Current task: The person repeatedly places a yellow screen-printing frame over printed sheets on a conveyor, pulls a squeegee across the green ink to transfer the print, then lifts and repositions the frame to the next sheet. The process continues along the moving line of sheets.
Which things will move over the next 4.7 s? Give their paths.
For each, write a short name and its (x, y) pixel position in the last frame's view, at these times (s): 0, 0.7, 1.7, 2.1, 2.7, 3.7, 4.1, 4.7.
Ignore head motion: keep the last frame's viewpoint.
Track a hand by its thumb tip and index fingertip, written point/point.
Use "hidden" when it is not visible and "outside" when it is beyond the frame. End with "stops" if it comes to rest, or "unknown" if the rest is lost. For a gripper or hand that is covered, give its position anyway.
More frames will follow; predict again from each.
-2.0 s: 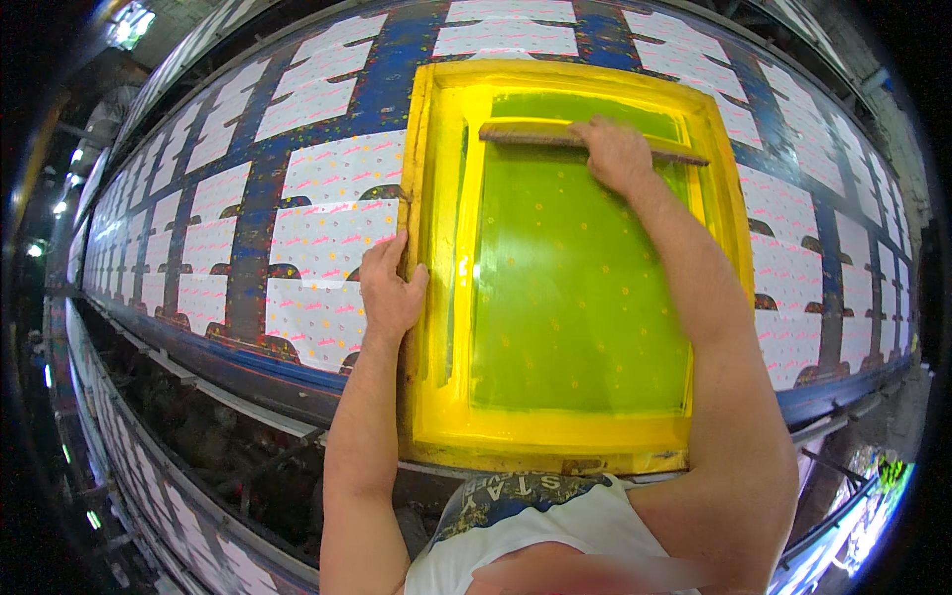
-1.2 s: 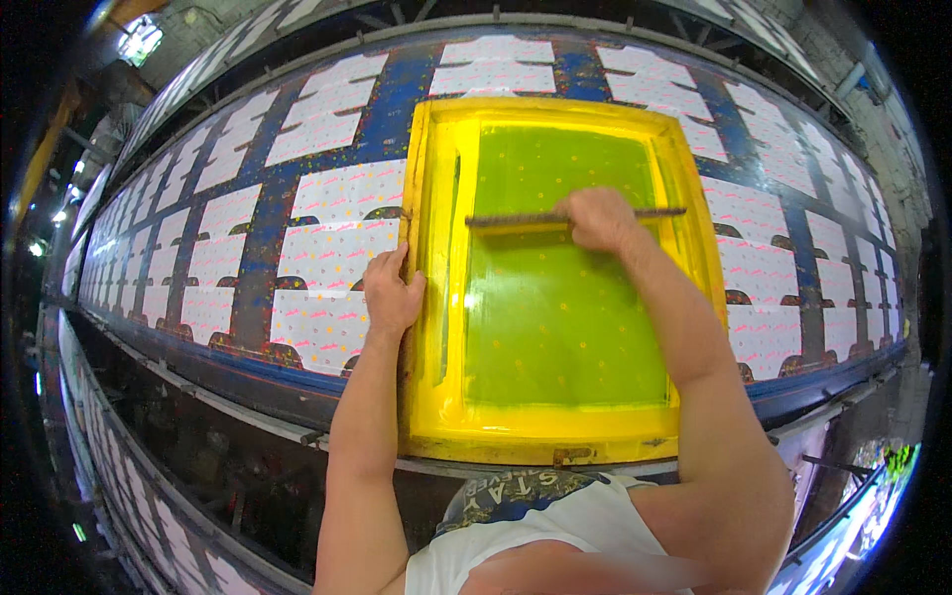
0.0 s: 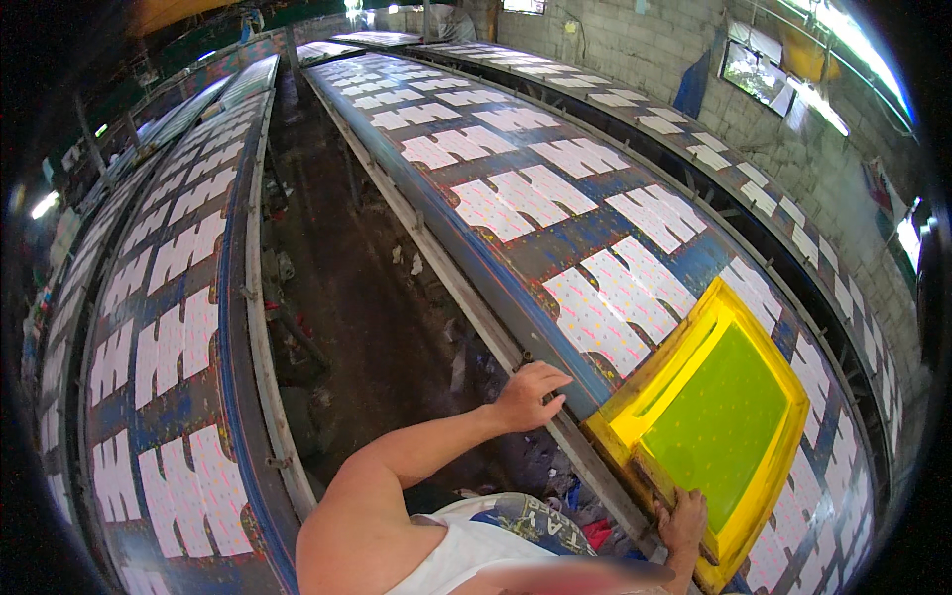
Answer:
left hand: (561, 398)/(568, 378) (558, 387)/(563, 370) (549, 393)/(559, 388) (598, 393)/(603, 386) (677, 484)/(696, 474) (700, 547)/(729, 527) (687, 459)/(694, 404) (614, 411)/(523, 359)
right hand: (656, 509)/(679, 491) (657, 505)/(679, 493) (656, 511)/(676, 493) (679, 527)/(699, 507) (726, 553)/(738, 541) (730, 553)/(734, 530) (745, 557)/(752, 544) (751, 559)/(760, 548)

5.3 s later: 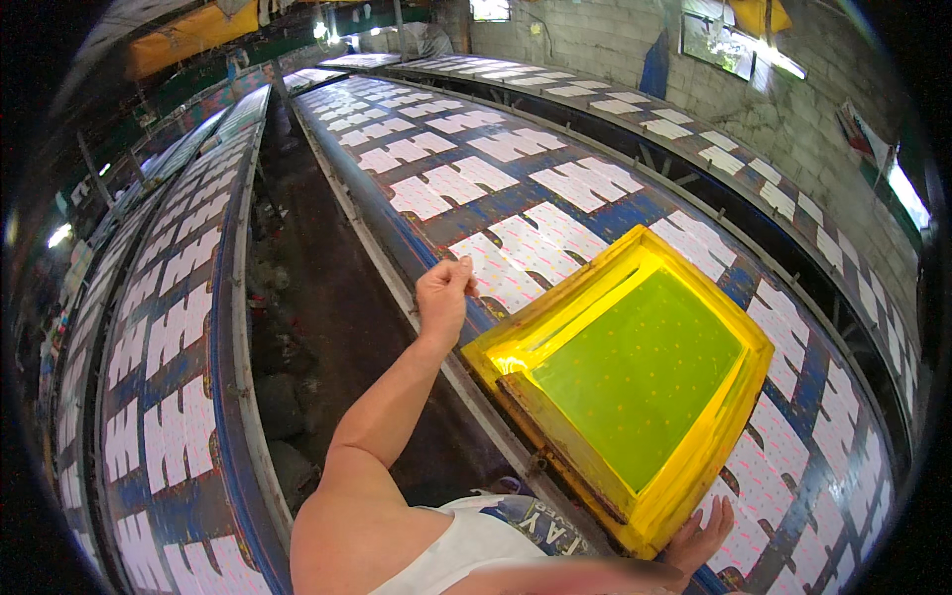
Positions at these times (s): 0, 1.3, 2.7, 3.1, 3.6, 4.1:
yellow screen-printing frame with green mesh: (641, 373) (649, 368) (757, 468) (759, 471) (748, 478) (760, 474)
wooden squeegee: (565, 445) (565, 445) (565, 445) (565, 445) (565, 445) (699, 575)
left hand: (469, 263)/(471, 272) (551, 310)/(548, 305) (681, 428)/(670, 420) (682, 433)/(670, 425) (677, 436)/(667, 424) (699, 416)/(702, 380)
right hand: (700, 515)/(718, 500) (699, 488)/(718, 478) (768, 577)/(786, 563) (774, 571)/(785, 565) (771, 580)/(791, 559) outside

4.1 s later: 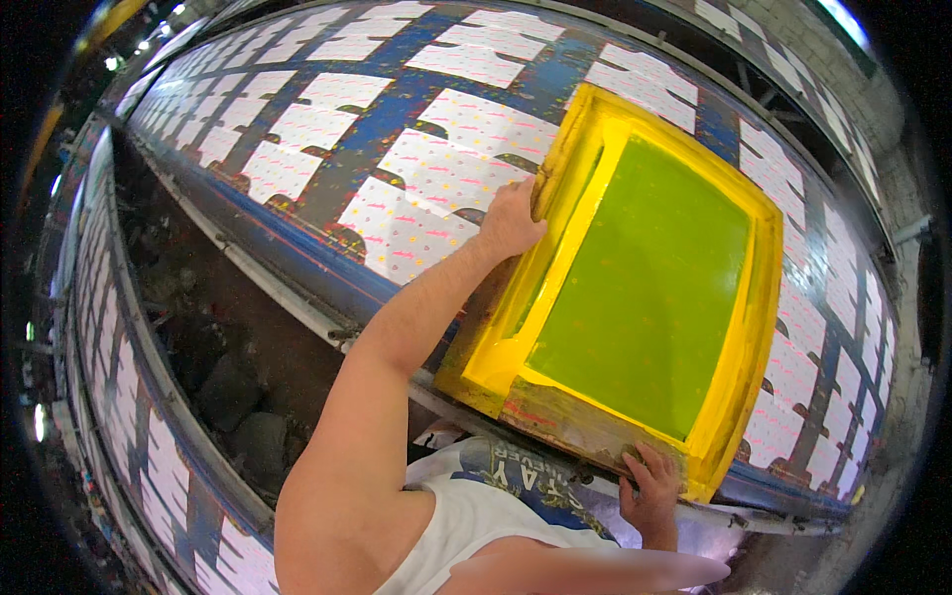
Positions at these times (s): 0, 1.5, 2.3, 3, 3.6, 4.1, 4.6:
yellow screen-printing frame with green mesh: (649, 283) (633, 291) (644, 293) (630, 292) (636, 294) (647, 275) (637, 293)
wooden squeegee: (591, 433) (595, 452) (594, 452) (594, 452) (601, 450) (624, 404) (673, 240)
left hand: (541, 221)/(530, 177) (524, 202)/(514, 165) (512, 200)/(512, 175) (524, 191)/(516, 161) (533, 189)/(526, 155) (531, 195)/(523, 160) (528, 196)/(522, 161)
right hand: (627, 479)/(629, 459) (583, 469)/(583, 441) (719, 444)/(744, 420) (633, 487)/(645, 461) (593, 464)/(592, 437) (617, 414)/(616, 388) (678, 247)/(666, 222)

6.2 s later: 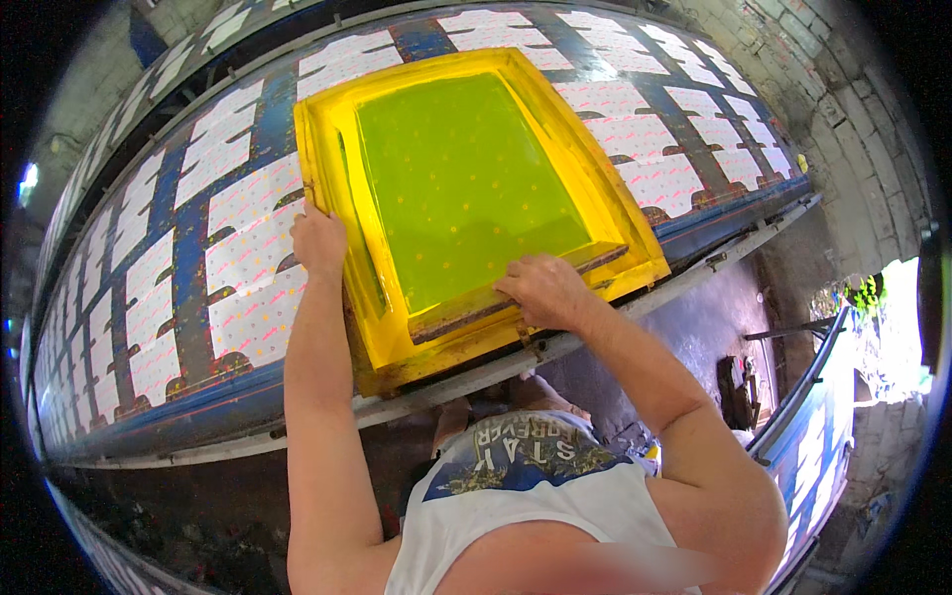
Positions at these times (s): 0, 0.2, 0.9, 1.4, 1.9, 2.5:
yellow screen-printing frame with green mesh: (461, 189) (464, 185) (469, 180) (467, 180) (528, 151) (608, 135)
left hand: (331, 212)/(310, 212) (331, 225)/(306, 233) (318, 245)/(296, 267) (321, 262)/(306, 266) (364, 222)/(353, 223) (506, 186)/(485, 188)
right hand: (519, 304)/(506, 289) (508, 337)/(505, 303) (612, 219)/(614, 184) (613, 206)/(608, 172) (653, 171)/(646, 147) (708, 174)/(703, 151)

